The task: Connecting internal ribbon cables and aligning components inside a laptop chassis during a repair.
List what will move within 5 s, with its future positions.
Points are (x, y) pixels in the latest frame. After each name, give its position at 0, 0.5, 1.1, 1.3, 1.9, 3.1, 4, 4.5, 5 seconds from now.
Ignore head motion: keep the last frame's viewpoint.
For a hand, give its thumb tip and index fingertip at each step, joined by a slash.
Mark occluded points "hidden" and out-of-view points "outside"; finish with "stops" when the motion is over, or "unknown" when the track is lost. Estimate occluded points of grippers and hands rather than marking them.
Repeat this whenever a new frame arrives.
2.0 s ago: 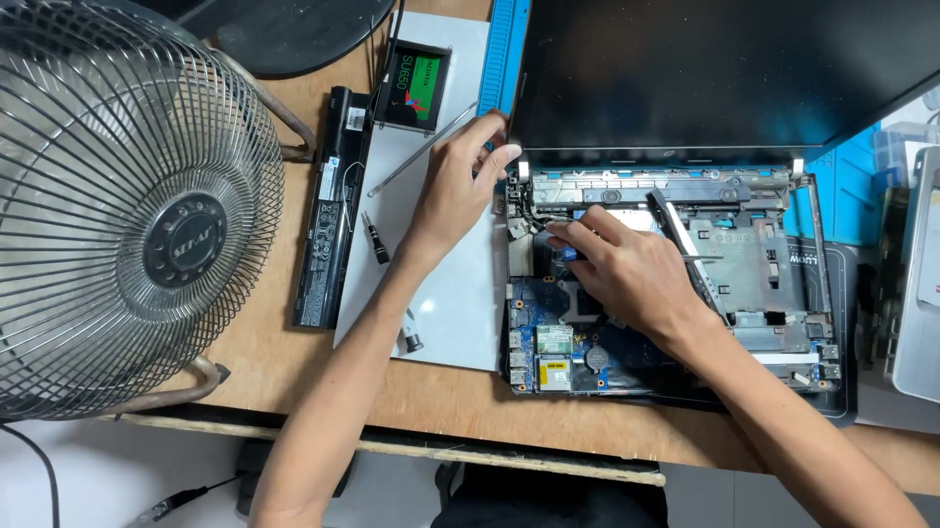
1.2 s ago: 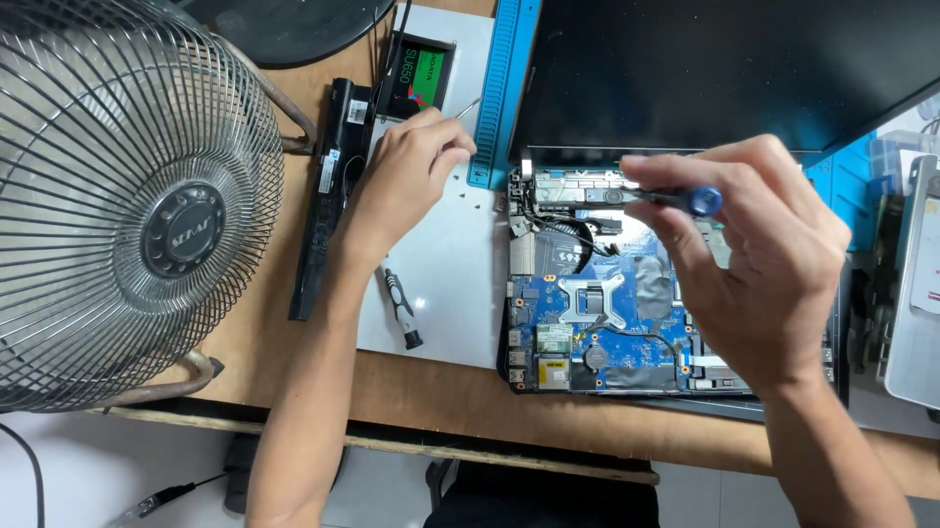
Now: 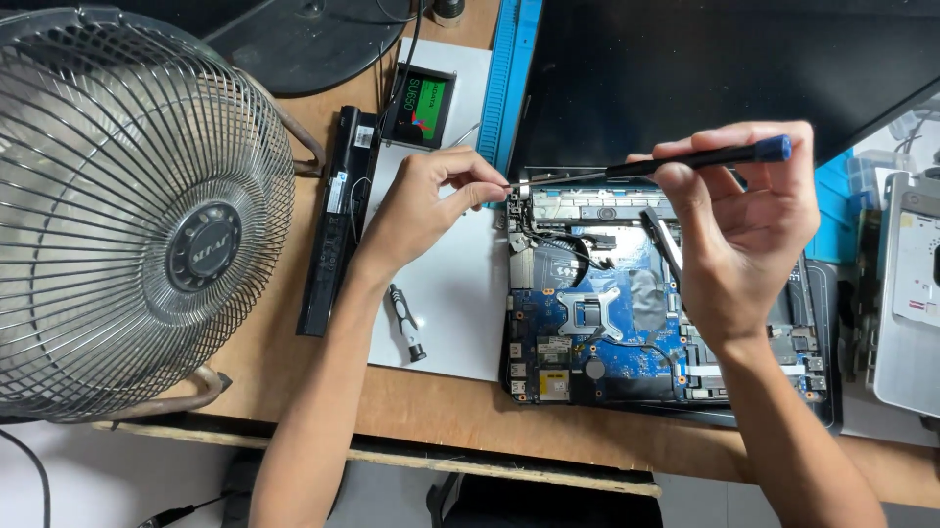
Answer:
black screwdriver with blue cap: (668, 164) (757, 137) (777, 156) (722, 172) (593, 177) (574, 152) (584, 164) (572, 164) (571, 161)
black display cable with connector: (566, 238) (570, 168) (583, 228) (570, 157) (559, 155) (548, 167) (557, 166) (547, 172) (546, 177)
left hand: (506, 191)/(507, 193) (519, 204)/(532, 207) (528, 216)/(542, 216) (529, 192)/(521, 198) (525, 180)/(524, 188) (522, 182)/(523, 189) (526, 187)/(526, 191) stops
right hand: (666, 160)/(712, 145) (755, 124)/(872, 77) (789, 149)/(877, 97) (722, 166)/(909, 139) (588, 186)/(642, 158) (583, 154)/(606, 123) (568, 172)/(620, 145) (576, 166)/(607, 145) (563, 171)/(605, 130)

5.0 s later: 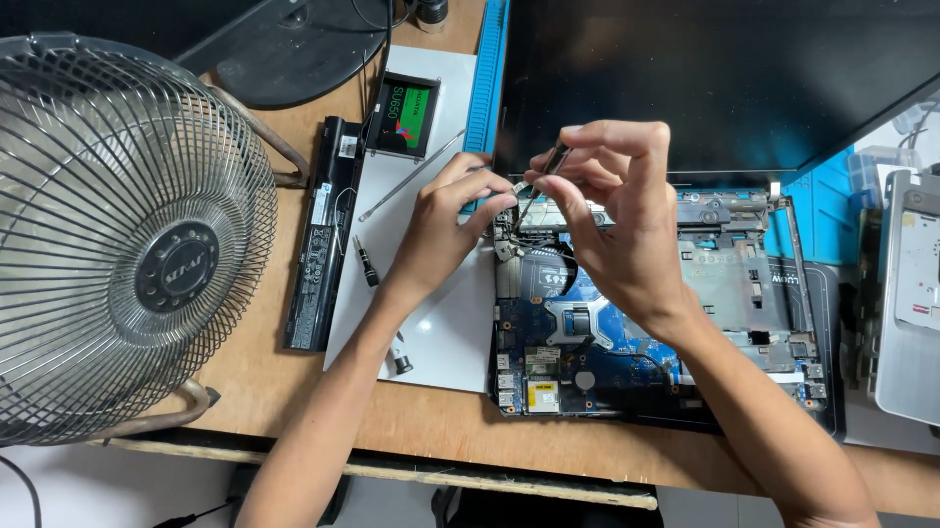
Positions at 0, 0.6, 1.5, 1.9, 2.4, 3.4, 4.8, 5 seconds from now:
black screwdriver with blue cap: (546, 172) (583, 158) (638, 147) (650, 143) (649, 146) (550, 171) (543, 188) (538, 182)
black display cable with connector: (526, 186) (542, 240) stops
left hand: (511, 195)/(512, 199) (429, 199)/(431, 203) (494, 209)/(482, 198) (488, 199)/(483, 187) (487, 196)/(483, 189) (496, 184)/(498, 184) stops
right hand: (540, 181)/(578, 140) (581, 159)/(655, 125) (644, 142)/(748, 128) (654, 143)/(777, 112) (662, 135)/(787, 122) (548, 181)/(599, 155) (530, 195)/(588, 170) (553, 173)/(578, 150)

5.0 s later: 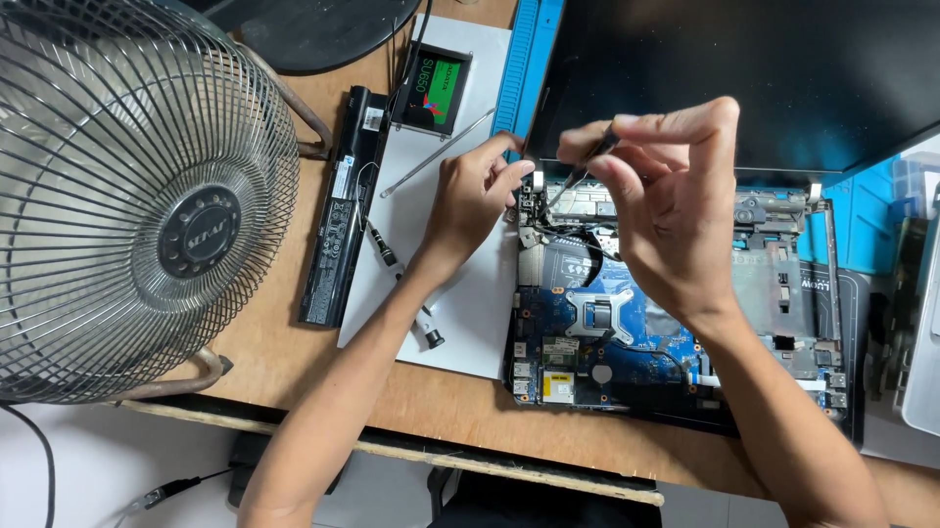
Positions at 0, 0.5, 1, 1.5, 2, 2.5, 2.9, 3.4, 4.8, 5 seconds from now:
right hand: (601, 158)/(633, 134) (602, 148)/(653, 129) (591, 166)/(649, 145) (604, 153)/(636, 126) (592, 161)/(651, 129) (601, 166)/(654, 139) (586, 179)/(653, 144) (595, 170)/(638, 151) (600, 166)/(669, 141) (598, 166)/(663, 141)

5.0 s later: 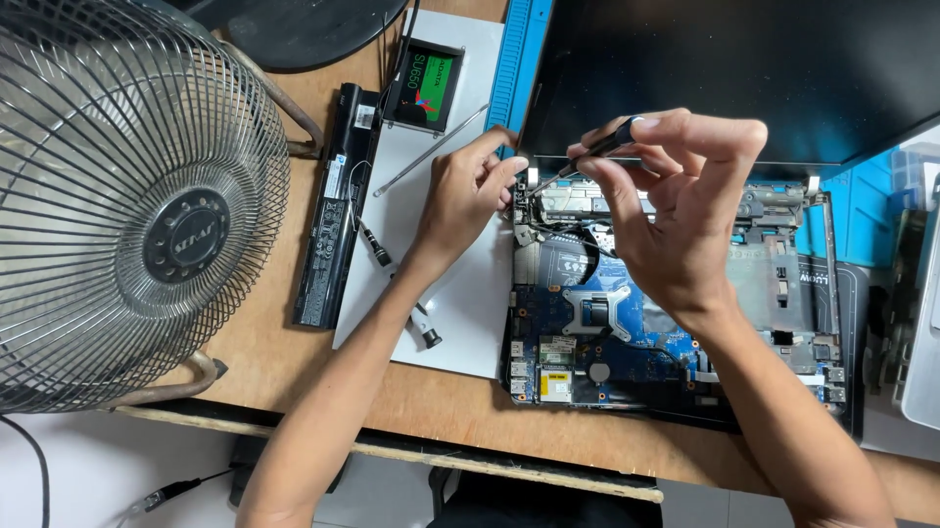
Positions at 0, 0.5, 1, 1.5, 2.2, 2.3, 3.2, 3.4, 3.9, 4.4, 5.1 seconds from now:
black screwdriver with blue cap: (589, 154) (572, 162) (568, 161) (603, 153) (588, 150) (587, 148) (617, 141) (627, 136) (658, 135) (660, 137) (668, 152)
left hand: (519, 159)/(520, 166) (519, 158)/(516, 169) (517, 159)/(521, 161) (519, 158)/(514, 166) (517, 161)/(524, 153) (516, 160)/(523, 155) (517, 179)/(527, 157) (514, 180)/(522, 159) (480, 147)/(502, 131) (423, 145)/(445, 142) (518, 214)/(503, 221)
right hand: (592, 163)/(657, 137) (579, 172)/(616, 151) (582, 163)/(608, 143) (619, 146)/(671, 133) (596, 151)/(648, 131) (596, 150)/(640, 133) (628, 131)/(689, 127) (632, 124)/(704, 123) (672, 122)/(759, 116) (675, 122)/(774, 110) (678, 131)/(778, 111)

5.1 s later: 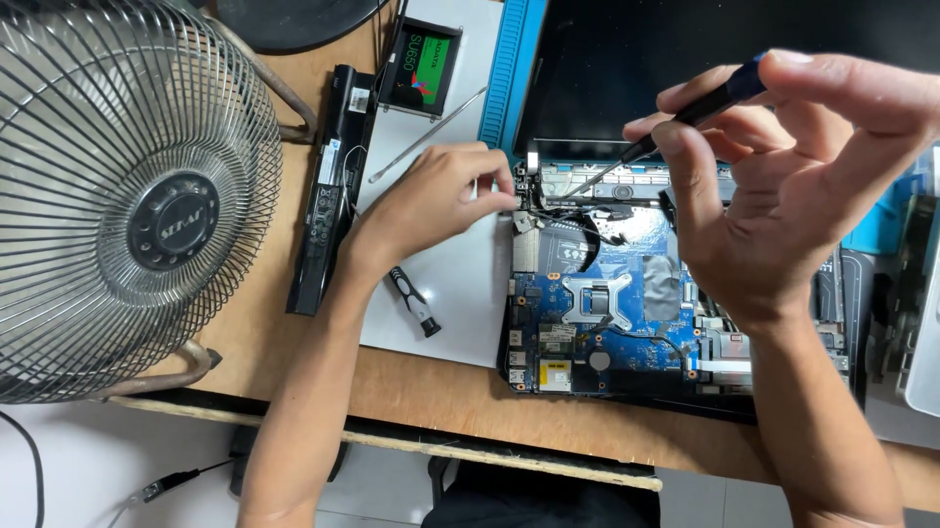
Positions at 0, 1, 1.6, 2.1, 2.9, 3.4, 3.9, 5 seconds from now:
black screwdriver with blue cap: (673, 129) (755, 146) (690, 180) (704, 178) (705, 172) (702, 174) (625, 185) (663, 151)
small metal bracket: hidden hidden hidden hidden (490, 196) (510, 173) (542, 181) (519, 178)
left hand: (516, 200)/(501, 207) (504, 169)/(487, 178) (530, 190)/(527, 186) (460, 146)/(460, 150) (485, 194)/(490, 197) (505, 179)/(505, 175) (538, 186)/(543, 166) (516, 172)/(521, 173)
right hand: (684, 108)/(792, 82) (729, 127)/(711, 76) (645, 205)/(654, 179) (663, 188)/(671, 187) (676, 185)/(659, 170) (676, 182)/(661, 170) (599, 203)/(604, 185) (620, 170)/(621, 147)

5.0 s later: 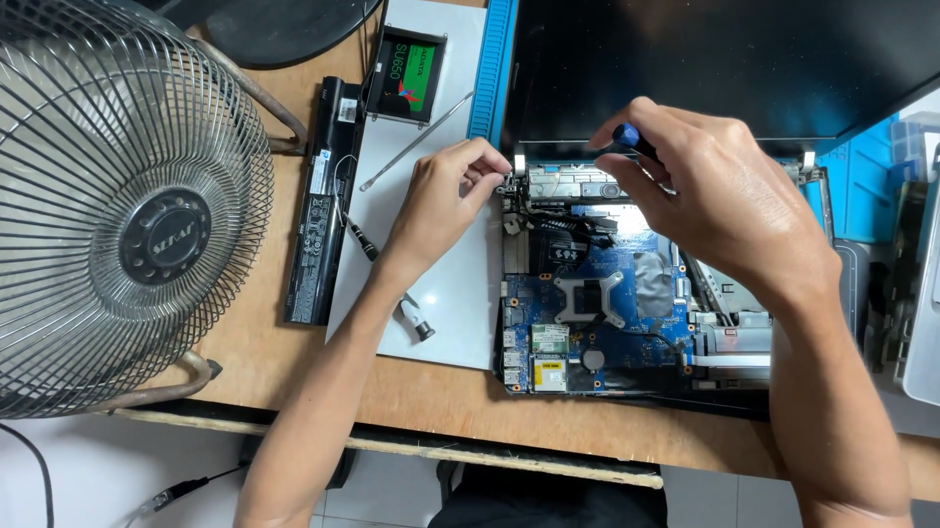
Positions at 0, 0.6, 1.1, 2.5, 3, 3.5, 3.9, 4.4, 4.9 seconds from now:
left hand: (504, 174)/(508, 175) (507, 177)/(499, 185) (495, 173)/(508, 170) (504, 178)/(517, 148) (510, 174)/(518, 159) (519, 182)/(527, 176) (503, 168)/(516, 163) (513, 183)/(509, 173) (520, 197)/(511, 175)

